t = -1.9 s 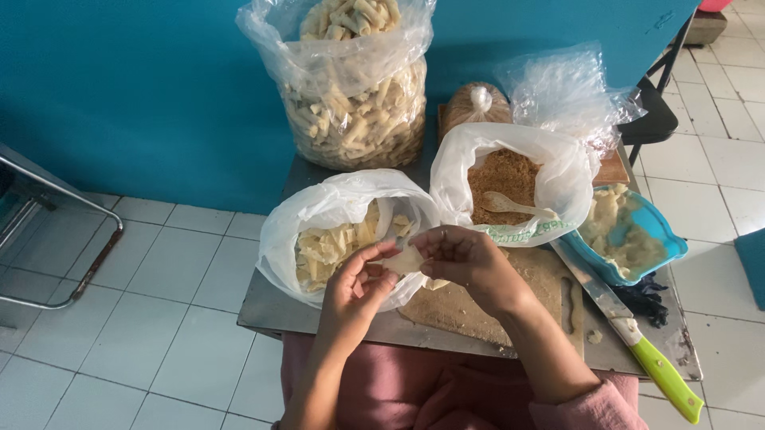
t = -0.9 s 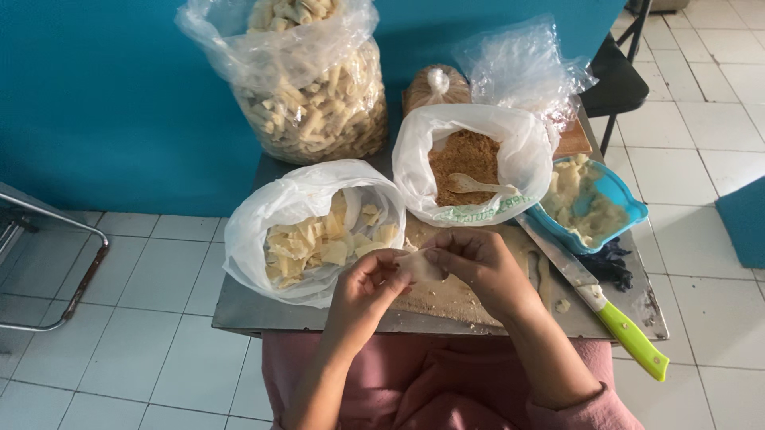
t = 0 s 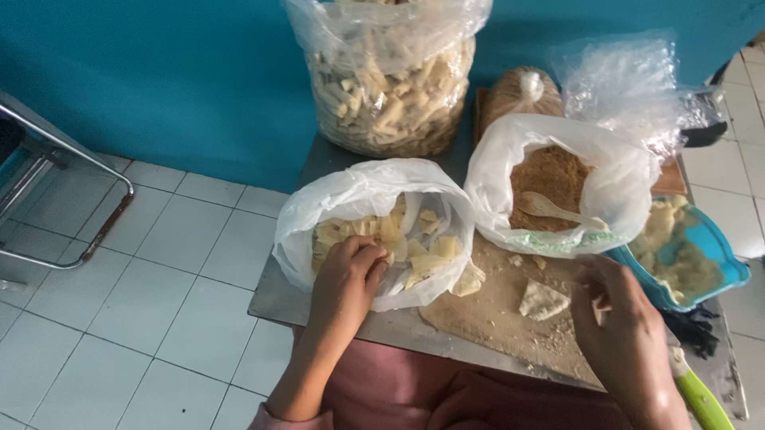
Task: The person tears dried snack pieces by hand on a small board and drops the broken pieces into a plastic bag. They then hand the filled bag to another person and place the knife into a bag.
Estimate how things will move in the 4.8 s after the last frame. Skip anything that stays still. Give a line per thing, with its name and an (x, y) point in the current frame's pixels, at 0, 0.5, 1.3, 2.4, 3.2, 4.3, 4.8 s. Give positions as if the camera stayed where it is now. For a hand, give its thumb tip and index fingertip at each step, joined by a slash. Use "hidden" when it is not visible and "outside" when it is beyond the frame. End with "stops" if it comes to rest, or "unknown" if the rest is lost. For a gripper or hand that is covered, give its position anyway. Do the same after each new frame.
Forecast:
triangular pale pastry wrapper piece: (543, 301) (543, 301) (543, 301) (543, 301) (543, 301) (605, 279) (595, 319)
square pale pastry wrapper: hidden (419, 280) (388, 263) (462, 313) (483, 345) (572, 349) (543, 327)
left hand: (382, 262)/(381, 248) (399, 280)/(411, 269) (374, 266)/(367, 241) (454, 319)/(450, 301) (470, 350)/(476, 320) (559, 329)/(564, 299) (497, 296)/(497, 271)
right hand: (576, 287)/(581, 264) (429, 277)/(432, 268) (418, 260)/(404, 249) (510, 316)/(491, 291) (513, 350)/(525, 328) (621, 299)/(627, 287) (609, 325)/(602, 308)

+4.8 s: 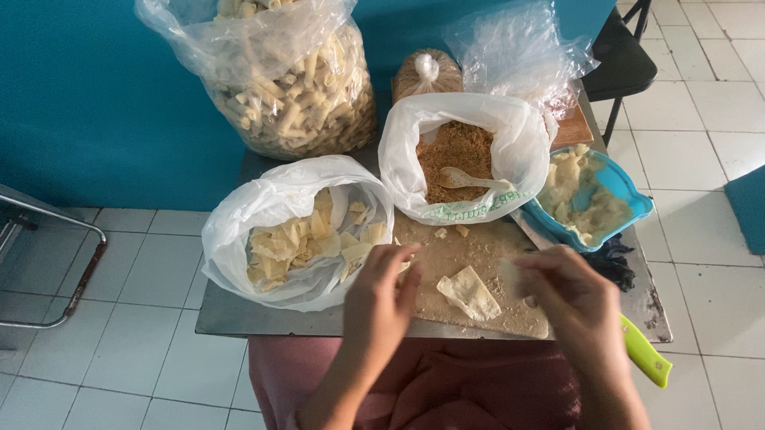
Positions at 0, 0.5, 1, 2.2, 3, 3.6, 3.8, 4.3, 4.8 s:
triangular pale pastry wrapper piece: (512, 275) (431, 325) (460, 327) hidden hidden hidden hidden hidden hidden
square pale pastry wrapper: (469, 294) (469, 294) (469, 294) (447, 285) (445, 283) stops
left hand: (424, 271)/(422, 248) (421, 318)/(422, 314) (449, 325)/(448, 305) (429, 279)/(416, 260) (427, 279)/(411, 269) (424, 277)/(410, 274) (426, 276)/(416, 271) stops
right hand: (526, 277)/(519, 263) (453, 336)/(452, 310) (479, 332)/(480, 325) (573, 221)/(559, 213) (490, 262)/(462, 252) (475, 294)/(442, 250) (501, 244)/(488, 225) (485, 176)/(490, 175) (501, 180)/(498, 178)

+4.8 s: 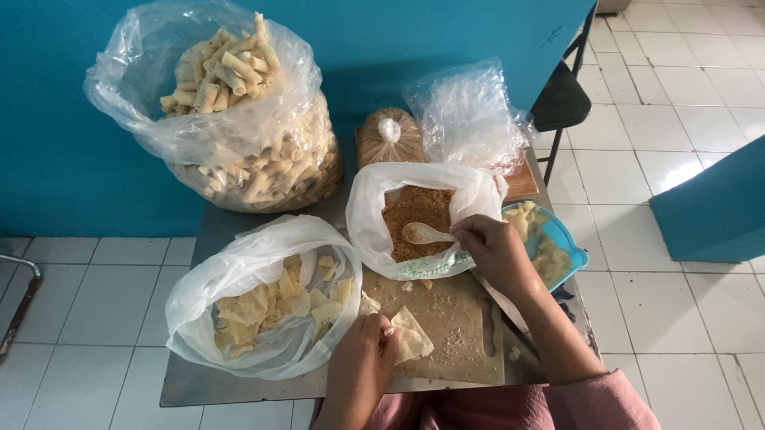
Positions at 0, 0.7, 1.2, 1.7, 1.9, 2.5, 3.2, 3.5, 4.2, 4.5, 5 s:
small translucent plastic spoon: (429, 235) (438, 245) (432, 341) (425, 344) (443, 316) (423, 231) stops
right hand: (460, 235)/(458, 232) (475, 246)/(471, 241) (462, 350)/(460, 341) (457, 368)/(449, 348) (473, 325)/(468, 315) (440, 269)/(444, 272) (419, 345)/(417, 338) (417, 357)/(415, 339) (418, 349)/(420, 338) (415, 348)/(418, 337) (414, 349)/(414, 337)

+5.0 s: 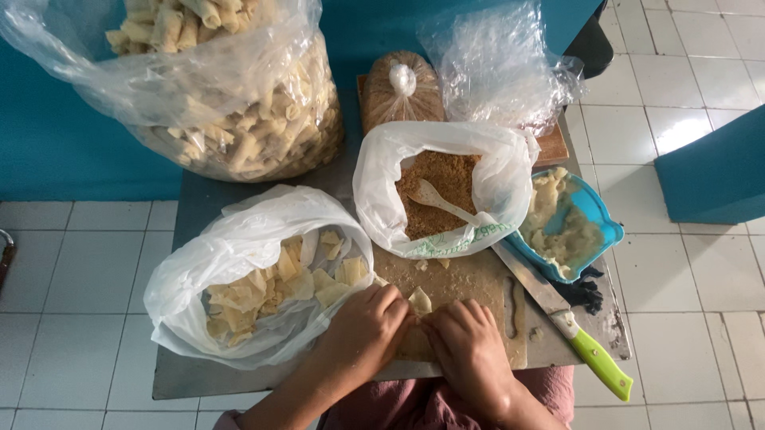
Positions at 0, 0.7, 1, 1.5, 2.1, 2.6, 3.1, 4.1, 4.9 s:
square pale pastry wrapper: (420, 305) (417, 305) (416, 309) (418, 305) (423, 296) (412, 290) hidden hidden hidden
white plastic bag of wrapper pieces: (259, 276) (259, 276) (259, 276) (259, 276) (259, 276) (259, 276) (259, 276) (260, 281) (275, 277)
left hand: (405, 321)/(401, 314) (397, 325)/(404, 309) (404, 318)/(400, 309) (399, 345)/(401, 304) (399, 343)/(398, 294) (307, 325)/(305, 279) (222, 300)/(129, 276) (244, 298)/(240, 278) (297, 264)/(293, 248)
right hand: (430, 333)/(429, 319) (429, 329)/(428, 316) (429, 321)/(429, 311) (436, 348)/(423, 304) (431, 328)/(421, 292) (425, 314)/(416, 276) (313, 99)/(328, 96) (304, 258)/(286, 251) (359, 262)/(341, 250)

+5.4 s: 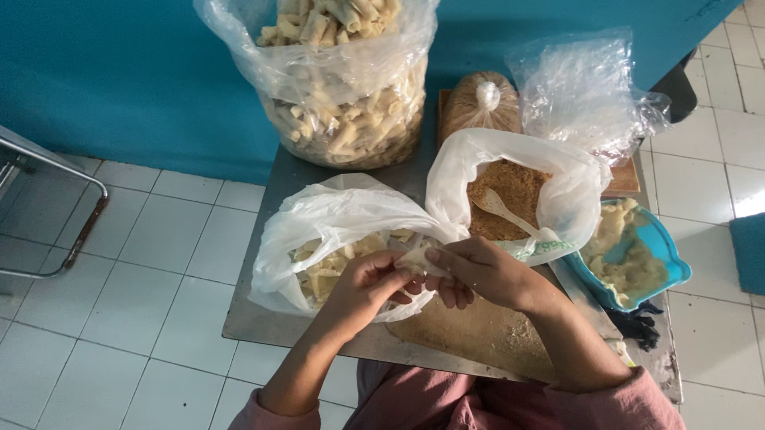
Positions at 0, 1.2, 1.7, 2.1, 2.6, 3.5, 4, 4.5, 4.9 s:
thin pale wrapper scrap: (420, 258) hidden (468, 286) (493, 303) (488, 298) (531, 314) (535, 305) (540, 306) (542, 314)
torn pale wrapper scrap: hidden hidden hidden hidden hidden (542, 335) (542, 335) (542, 335) (431, 287)
left hand: (410, 272)/(422, 263) (398, 306)/(409, 295) (466, 306)/(461, 271) (463, 272)/(472, 260) (470, 293)/(476, 272) (512, 293)/(520, 277) (505, 285)/(508, 271) (402, 265)/(394, 262) (392, 262)/(387, 244)
right hand: (435, 252)/(436, 287) (427, 270)/(425, 265) (486, 291)/(483, 282) (548, 299)/(540, 291) (491, 293)/(500, 288) (548, 304)/(540, 275) (531, 279)/(531, 268) (497, 309)/(500, 303) (440, 292)/(439, 281)

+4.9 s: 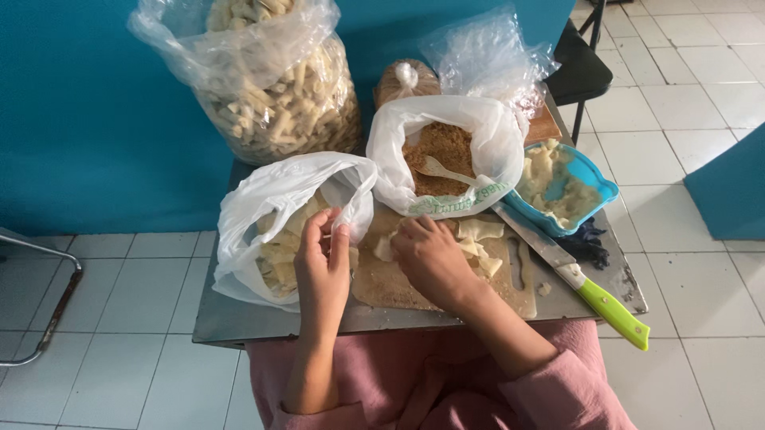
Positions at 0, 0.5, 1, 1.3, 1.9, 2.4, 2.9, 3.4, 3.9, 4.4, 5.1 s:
white plastic bag of wrapper pieces: (293, 229) (297, 228) (303, 237) (308, 240) (308, 240) (298, 240) (303, 238) (291, 228) (296, 228) (307, 230) (303, 229)
torn pale wrapper scrap: (386, 247) (382, 270) (430, 244) (441, 265) (441, 250) hidden hidden hidden hidden hidden hidden
yellowish flat wrapper piece: hidden hidden hidden hidden hidden hidden hidden hidden (295, 224) (317, 237) (370, 231)
left hand: (343, 227)/(337, 214) (332, 214)/(336, 197) (383, 238)/(383, 213) (437, 270)/(429, 252) (310, 270)/(307, 252) (284, 224)/(280, 214) (287, 227)/(279, 204) (277, 215)/(276, 198) (283, 211)/(280, 202) (305, 225)/(317, 214) (313, 230)/(310, 211)
right hand: (400, 256)/(396, 246) (419, 249)/(415, 241) (454, 241)/(437, 249) (453, 274)/(439, 275) (462, 249)/(453, 202) (390, 260)/(380, 239) (375, 247)/(379, 235) (401, 263)/(384, 239) (413, 263)/(396, 241) (399, 253)/(400, 244) (384, 234)/(387, 228)

